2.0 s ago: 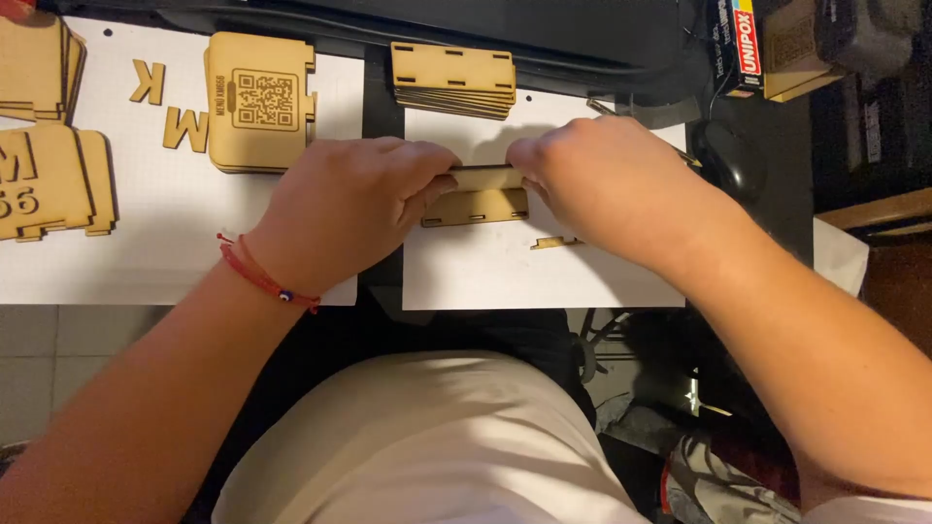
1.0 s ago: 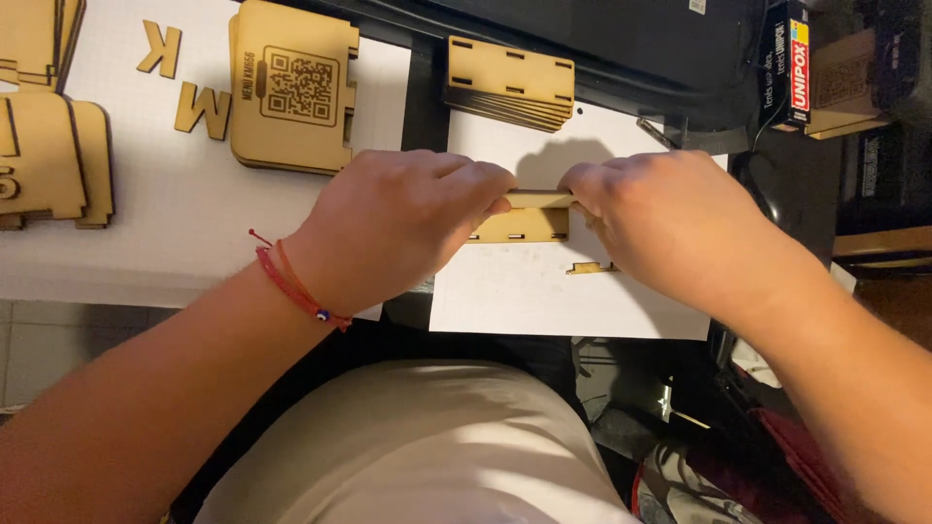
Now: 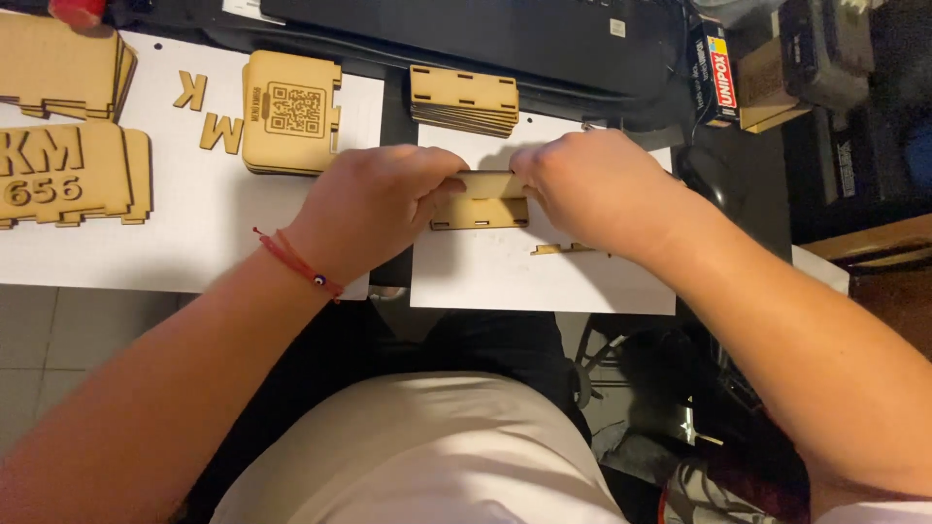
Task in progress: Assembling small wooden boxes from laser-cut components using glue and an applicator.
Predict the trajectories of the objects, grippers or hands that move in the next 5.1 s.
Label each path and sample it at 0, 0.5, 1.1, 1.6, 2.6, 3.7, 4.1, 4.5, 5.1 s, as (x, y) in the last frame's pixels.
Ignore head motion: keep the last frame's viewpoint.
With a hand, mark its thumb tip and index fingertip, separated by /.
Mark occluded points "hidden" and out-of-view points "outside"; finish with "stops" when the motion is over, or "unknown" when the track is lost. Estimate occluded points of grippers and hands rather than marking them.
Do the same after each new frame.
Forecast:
wooden QR-code panel with slotted base: (485, 196) (485, 197) (488, 193) (491, 184) (531, 150) (463, 193) (462, 202) (449, 214) (471, 235)
thin notched wooden applicator stick: (568, 247) (568, 247) (568, 247) (568, 247) (568, 247) (568, 247) (568, 247) (550, 246) (596, 237)
left hand: (451, 184)/(450, 183) (453, 183)/(449, 184) (461, 192)/(458, 123) (444, 232)/(444, 168) (589, 267)/(512, 119) (504, 265)/(467, 142) (489, 263)/(468, 148) (464, 250)/(471, 140) (467, 248)/(493, 153)
right hand: (551, 183)/(553, 190) (553, 185)/(551, 192) (541, 187)/(524, 172) (550, 182)/(545, 188) (563, 224)/(567, 192) (670, 279)/(661, 278) (604, 274)/(603, 244) (583, 257)/(578, 244) (618, 256)/(605, 239)

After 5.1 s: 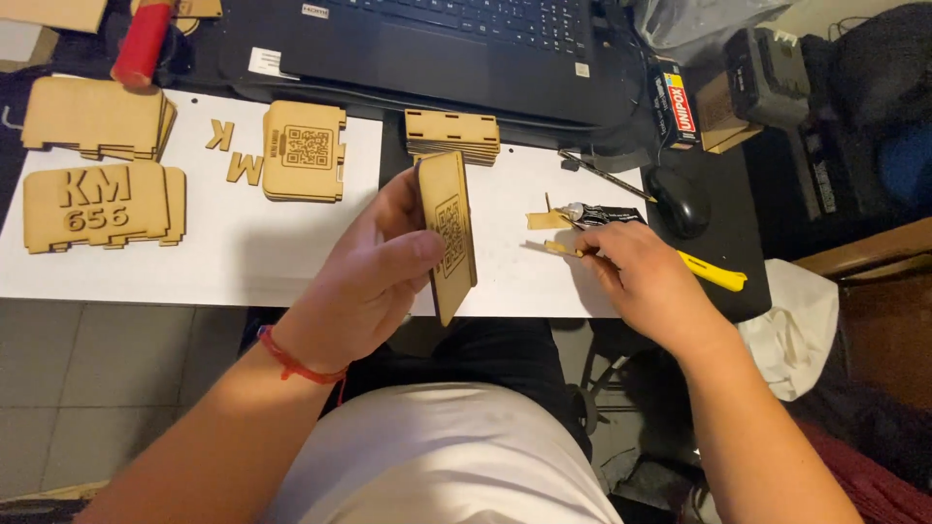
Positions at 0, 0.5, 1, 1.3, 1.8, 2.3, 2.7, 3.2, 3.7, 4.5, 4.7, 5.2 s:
wooden QR-code panel with slotted base: (449, 236) (493, 250) (503, 257) (497, 259) (506, 261) (507, 257) (515, 261) (527, 271) (523, 275) (513, 268) (511, 267) (512, 252)
thin notched wooden applicator stick: (575, 250) (668, 157) (626, 131) (656, 147) (596, 183) (603, 118) (592, 161) (580, 167) (571, 182) (554, 215) (547, 231) (541, 302)
left hand: (442, 241)/(467, 172) (505, 272)/(519, 201) (530, 297)/(547, 219) (522, 297)/(539, 224) (539, 300)/(541, 235) (540, 293)/(543, 231) (540, 290)/(549, 224) (536, 283)/(567, 221) (524, 274)/(559, 224) (519, 257)/(547, 229) (513, 252)/(543, 222) (514, 245)/(538, 218)
right hand: (593, 264)/(580, 250) (647, 172)/(654, 152) (605, 143)/(595, 134) (618, 156)/(639, 145) (572, 191)/(583, 196) (577, 142)/(602, 140) (620, 152)/(602, 146) (588, 179)/(595, 181) (579, 188)/(584, 182) (567, 211)/(564, 228) (568, 231)/(559, 241) (574, 285)/(554, 290)

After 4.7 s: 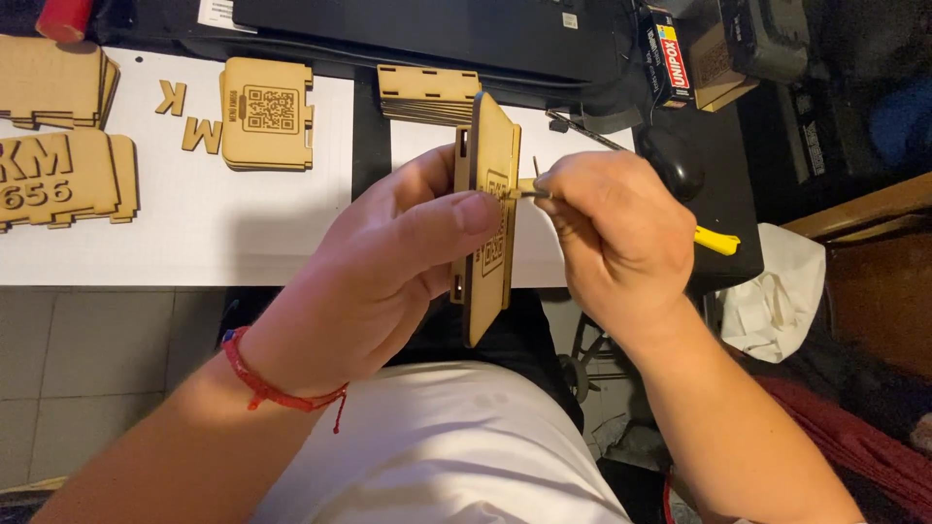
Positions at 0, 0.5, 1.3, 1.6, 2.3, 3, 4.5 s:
wooden QR-code panel with slotted base: (492, 226) (492, 209) (496, 222) (514, 231) (454, 199) (538, 247) (527, 231)
thin notched wooden applicator stick: (533, 191) (528, 267) (627, 180) (604, 183) (633, 214) (612, 170) (576, 183)
left hand: (493, 206)/(527, 175) (494, 197)/(521, 171) (468, 215)/(558, 185) (513, 243)/(556, 157) (431, 184)/(485, 154) (543, 245)/(596, 175) (562, 269)/(569, 194)
right hand: (555, 188)/(546, 199) (563, 246)/(542, 253) (632, 191)/(635, 181) (615, 177)/(604, 184) (638, 221)/(638, 214) (614, 186)/(616, 178) (566, 204)/(586, 206)

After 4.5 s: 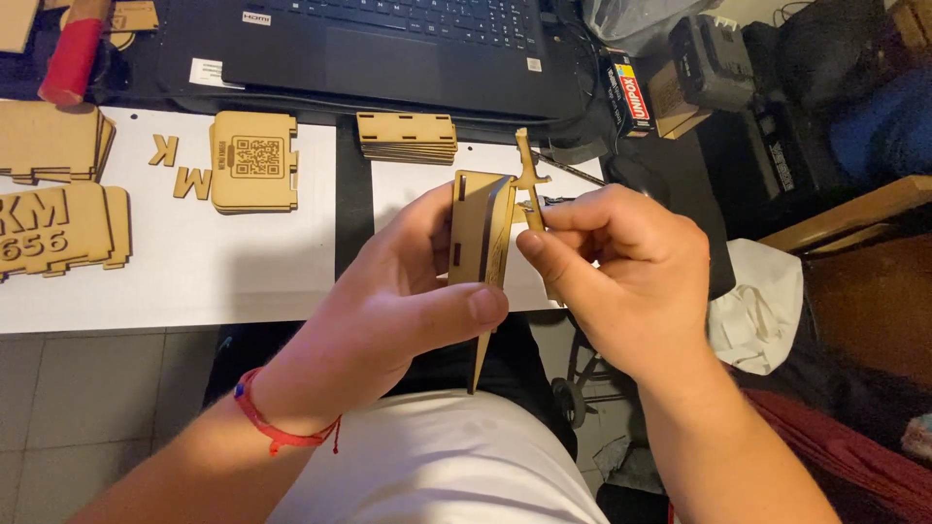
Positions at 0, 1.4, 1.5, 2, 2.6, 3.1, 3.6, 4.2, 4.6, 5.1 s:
wooden QR-code panel with slotted base: (484, 262) (491, 255) (484, 250) (488, 248) (451, 218) (267, 128) (256, 149) (518, 268) (541, 289) (543, 278)
thin notched wooden applicator stick: (534, 215) (531, 239) (519, 277) (522, 231) (516, 335) (638, 355) (622, 361) outside (631, 372) (638, 382)
left hand: (509, 295)/(524, 227) (508, 284)/(520, 218) (503, 275)/(512, 212) (503, 269)/(513, 197) (435, 213)/(472, 167) (79, 118)/outside outside (479, 284)/(583, 153) (523, 296)/(595, 191) (518, 259)/(602, 227)
right hand: (527, 234)/(545, 236) (525, 249)/(544, 271) (514, 290)/(545, 316) (514, 238)/(538, 260) (518, 364)/(536, 367) (674, 363)/(705, 376) (609, 403)/(622, 369) (665, 472)/(629, 436) (672, 317)/(660, 307) (665, 329)/(640, 275)

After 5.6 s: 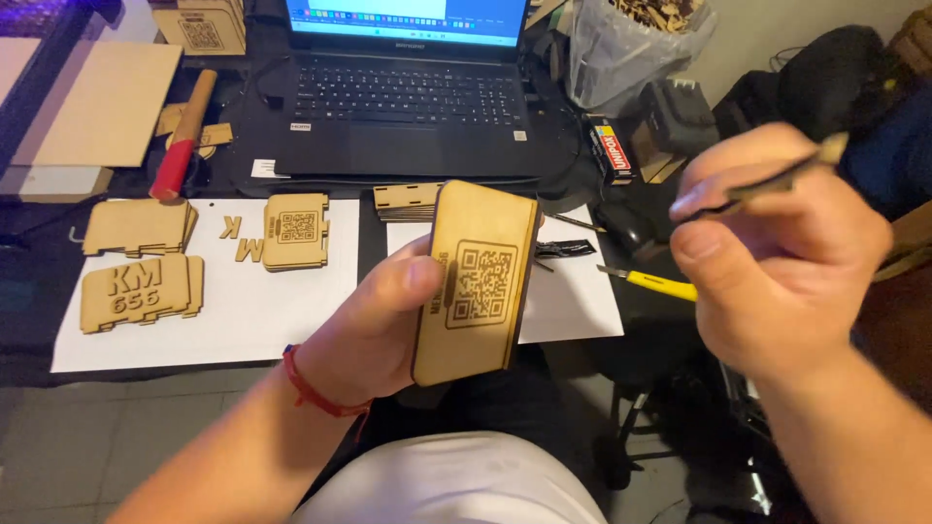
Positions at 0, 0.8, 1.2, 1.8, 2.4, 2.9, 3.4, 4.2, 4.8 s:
wooden QR-code panel with slotted base: (476, 282) (497, 296) (502, 301) (501, 299) (498, 296) (490, 300) (492, 304) (489, 312) (480, 317)
thin notched wooden applicator stick: (757, 186) (693, 206) (642, 210) (573, 295) (545, 296) (578, 295) (559, 323) (566, 305) (575, 279)
left hand: (440, 276)/(514, 248) (473, 284)/(539, 248) (486, 308)/(537, 240) (504, 328)/(537, 244) (517, 348)/(534, 257) (508, 359)/(529, 253) (508, 355)/(527, 260) (486, 333)/(524, 258) (465, 328)/(517, 260)
right hand: (682, 229)/(699, 215) (662, 220)/(663, 209) (626, 235)/(632, 238) (568, 305)/(579, 325) (547, 307)/(560, 330) (591, 305)/(598, 323) (570, 340)/(583, 355) (589, 318)/(604, 331) (598, 304)/(602, 308)

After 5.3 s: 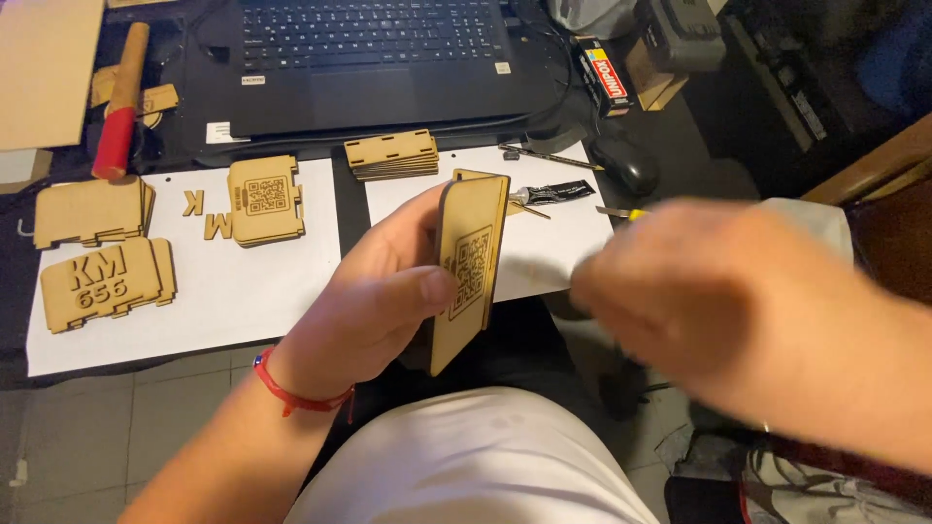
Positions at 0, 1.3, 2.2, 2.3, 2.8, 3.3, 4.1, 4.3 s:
wooden QR-code panel with slotted base: (469, 269) (471, 271) (400, 271) (411, 266) (478, 287) (475, 271) (413, 235) (431, 233)
thin notched wooden applicator stick: hidden (546, 301) (697, 197) (672, 241) (505, 387) (544, 379) (585, 370) (499, 456)
left hand: (455, 282)/(506, 205) (464, 290)/(512, 210) (313, 247)/(508, 209) (330, 244)/(512, 207) (442, 272)/(535, 244) (444, 259)/(528, 234) (386, 199)/(447, 231) (412, 194)/(471, 241)
right hand: (593, 303)/(617, 309) (575, 300)/(597, 337) (714, 221)/(697, 216) (690, 274)/(681, 267) (556, 347)/(567, 333) (577, 272)/(583, 264) (607, 367)/(613, 359) (536, 431)/(527, 417)

